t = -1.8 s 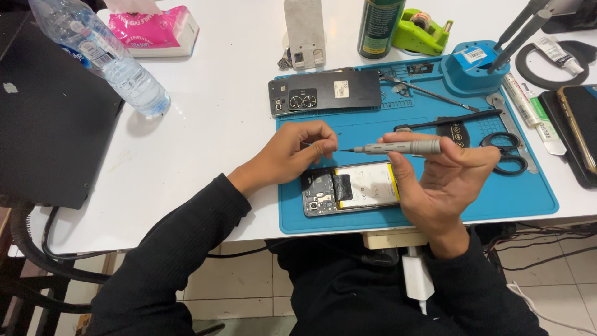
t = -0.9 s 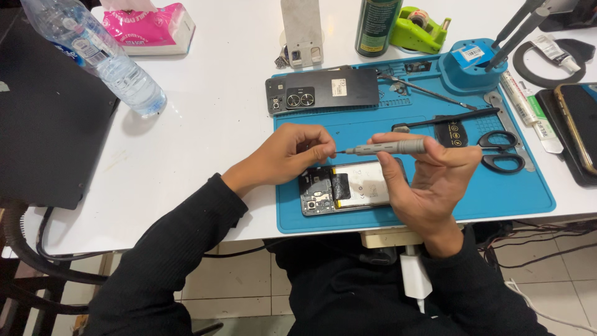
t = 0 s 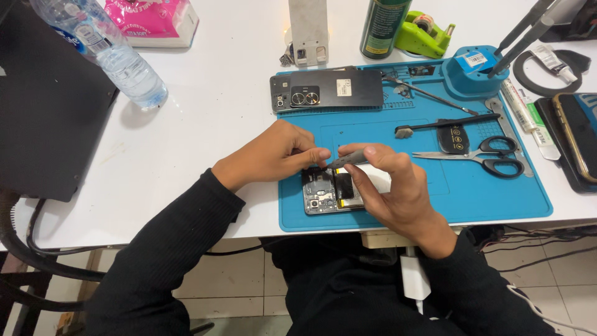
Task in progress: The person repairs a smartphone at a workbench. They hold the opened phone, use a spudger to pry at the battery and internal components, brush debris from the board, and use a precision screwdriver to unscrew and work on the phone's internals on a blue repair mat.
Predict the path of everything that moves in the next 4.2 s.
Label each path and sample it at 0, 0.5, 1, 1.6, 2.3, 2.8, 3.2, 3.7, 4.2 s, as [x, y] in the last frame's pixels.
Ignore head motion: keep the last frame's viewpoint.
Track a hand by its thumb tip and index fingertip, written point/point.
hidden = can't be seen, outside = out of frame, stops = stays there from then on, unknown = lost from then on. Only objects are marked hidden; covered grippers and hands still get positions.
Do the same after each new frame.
grey precision screwdriver: [349, 159] [326, 146] [324, 146] [360, 109] [348, 114] [349, 113] [349, 112] [349, 113] [317, 148]
left hand: [328, 155]/[315, 168] [313, 129]/[310, 144] [326, 156]/[331, 150] [311, 119]/[306, 121] [300, 100]/[295, 128] [302, 101]/[297, 129] [303, 101]/[298, 129] [304, 104]/[299, 131] [299, 136]/[293, 164]
right hand: [346, 170]/[364, 150] [335, 165]/[328, 134] [331, 164]/[333, 137] [358, 119]/[377, 89] [349, 123]/[381, 114] [352, 123]/[381, 112] [353, 124]/[382, 112] [351, 125]/[381, 112] [325, 156]/[332, 133]

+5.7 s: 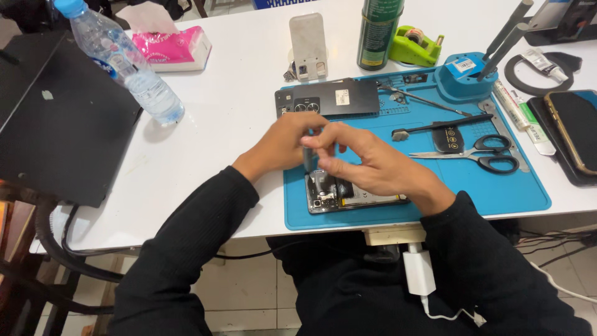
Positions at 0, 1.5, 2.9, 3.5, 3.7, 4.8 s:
grey precision screwdriver: [309, 159] [346, 121] [317, 161] [309, 162] [309, 162] [320, 158]
left hand: [326, 152]/[329, 136] [313, 118]/[315, 140] [302, 164]/[290, 185] [293, 113]/[299, 148] [296, 119]/[301, 151] [341, 141]/[349, 127]
right hand: [319, 163]/[304, 145] [347, 129]/[366, 115] [323, 168]/[319, 143] [316, 178]/[305, 151] [318, 180]/[303, 149] [327, 176]/[324, 149]

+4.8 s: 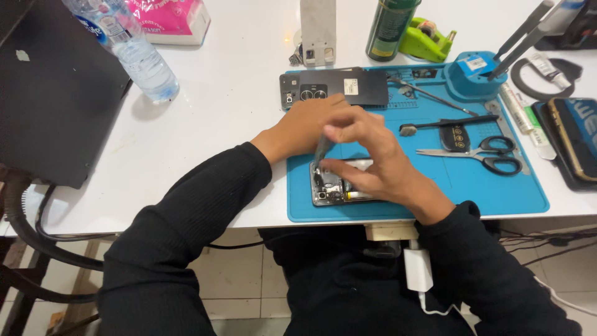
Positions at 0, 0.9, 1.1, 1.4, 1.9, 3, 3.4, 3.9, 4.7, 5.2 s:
grey precision screwdriver: [322, 149] [380, 117] [384, 114] [385, 112] [383, 114] [322, 170] [318, 173] [315, 178] [323, 177] [325, 185]
left hand: [339, 132]/[348, 119] [338, 101]/[339, 117] [338, 99]/[339, 119] [338, 101]/[337, 120] [337, 120]/[333, 132] [312, 179]/[282, 186] [301, 165]/[303, 170] [305, 144]/[306, 155] [315, 137]/[316, 145] [317, 127]/[319, 125]
right hand: [327, 168]/[328, 140] [377, 125]/[417, 118] [380, 123]/[420, 118] [382, 121]/[423, 116] [381, 123]/[417, 116] [332, 177]/[325, 150] [328, 180]/[319, 159] [322, 197]/[314, 165] [323, 183]/[318, 159] [319, 195]/[317, 181]

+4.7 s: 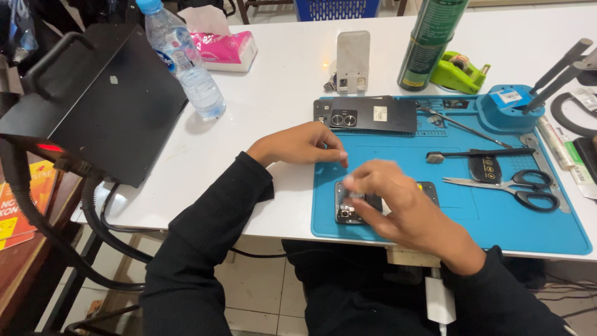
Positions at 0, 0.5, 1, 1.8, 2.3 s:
grey precision screwdriver: [347, 196] [348, 204] [442, 143] [435, 145] [429, 148]
left hand: [343, 158]/[344, 166] [346, 149]/[349, 147] [367, 152]/[367, 149] [379, 146]/[377, 156] [378, 147]/[376, 160]
right hand: [347, 203]/[344, 179] [343, 214]/[340, 199] [437, 148]/[473, 127] [431, 154]/[474, 146] [427, 156]/[470, 147]

